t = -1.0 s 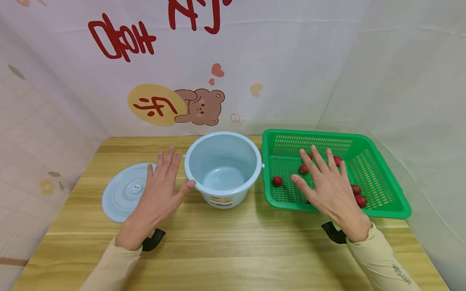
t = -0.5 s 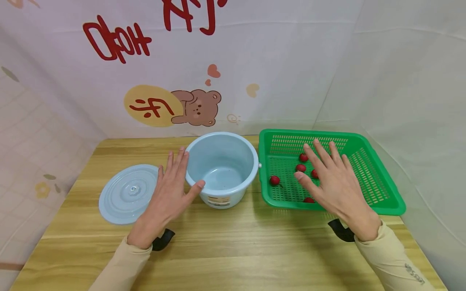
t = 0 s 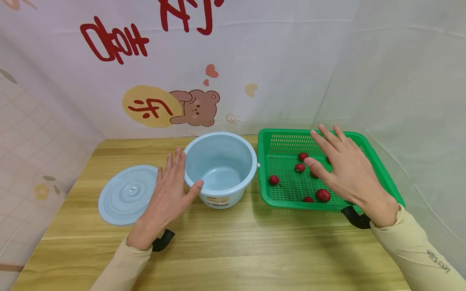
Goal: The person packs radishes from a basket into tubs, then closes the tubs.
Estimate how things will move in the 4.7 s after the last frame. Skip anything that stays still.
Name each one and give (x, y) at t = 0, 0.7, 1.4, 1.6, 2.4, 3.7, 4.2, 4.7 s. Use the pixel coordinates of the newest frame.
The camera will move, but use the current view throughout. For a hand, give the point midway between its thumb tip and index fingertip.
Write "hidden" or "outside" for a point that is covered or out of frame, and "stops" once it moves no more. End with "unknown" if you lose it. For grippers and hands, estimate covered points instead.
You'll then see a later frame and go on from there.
small red radish with thin root: (274, 180) (274, 180) (274, 180) (274, 180) (272, 180) (273, 165) (276, 152) (278, 148)
right hand: (312, 147) (305, 135) (282, 153) (278, 158) (272, 179) (275, 169) (280, 155) (283, 152)

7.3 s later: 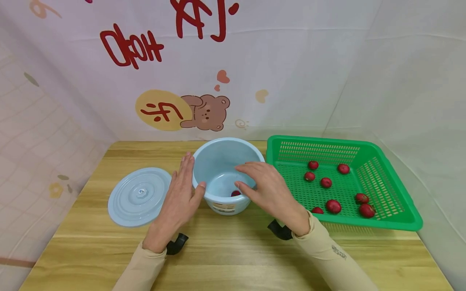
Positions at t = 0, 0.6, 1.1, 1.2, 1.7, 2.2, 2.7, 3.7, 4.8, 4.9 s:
red radish with pale spot: (309, 176) (309, 176) (309, 176) (309, 176) (309, 176) (309, 176) (309, 176) (310, 176) (311, 169) (312, 166)
right hand: (236, 178) (269, 182) (299, 172) (304, 170) (315, 159) (314, 159) (311, 167) (308, 175) (311, 170) (312, 168)

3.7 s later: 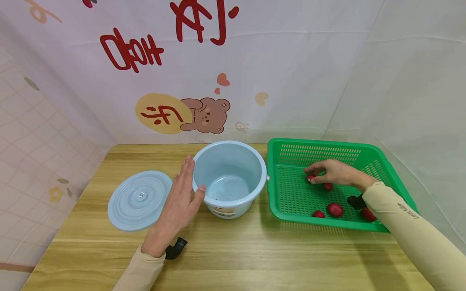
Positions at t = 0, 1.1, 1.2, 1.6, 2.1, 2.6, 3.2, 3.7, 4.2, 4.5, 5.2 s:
red radish with pale spot: (311, 179) (311, 172) (312, 169) (316, 160) (317, 154) (319, 151) (312, 151) (303, 152) (283, 158) (268, 166) (243, 175)
right hand: (309, 177) (312, 173) (313, 171) (318, 160) (321, 153) (322, 151) (317, 152) (308, 154) (287, 160) (270, 169) (245, 178)

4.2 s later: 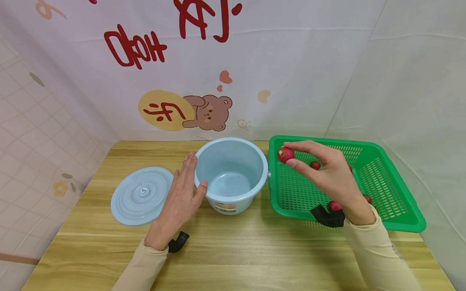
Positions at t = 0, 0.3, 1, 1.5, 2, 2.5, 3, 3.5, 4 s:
red radish with pale spot: (285, 155) (270, 162) (245, 171) (238, 175) (213, 186) stops
right hand: (289, 157) (272, 165) (247, 175) (238, 180) (236, 180) (258, 181) (294, 184) (319, 186) (334, 190)

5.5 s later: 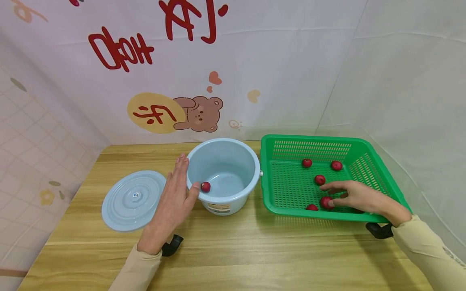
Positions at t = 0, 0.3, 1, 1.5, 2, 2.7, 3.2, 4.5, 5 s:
large red radish: (327, 203) (327, 203) (329, 203) (332, 196) (334, 188) (313, 175) (282, 170) (217, 174) (214, 178)
right hand: (326, 197) (327, 201) (328, 204) (334, 196) (338, 188) (324, 176) (296, 172) (230, 174) (224, 179)

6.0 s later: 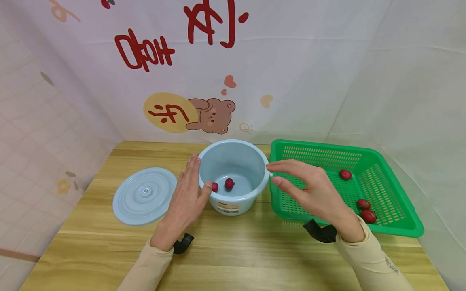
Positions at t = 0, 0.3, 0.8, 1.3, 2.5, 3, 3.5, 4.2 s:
small red radish: (319, 215) (319, 215) (319, 215) (319, 215) (319, 215) (320, 214) (320, 214) (321, 197)
right hand: (272, 178) (289, 176) (307, 174) (317, 180) (318, 213) (319, 218) (320, 219) (321, 198)

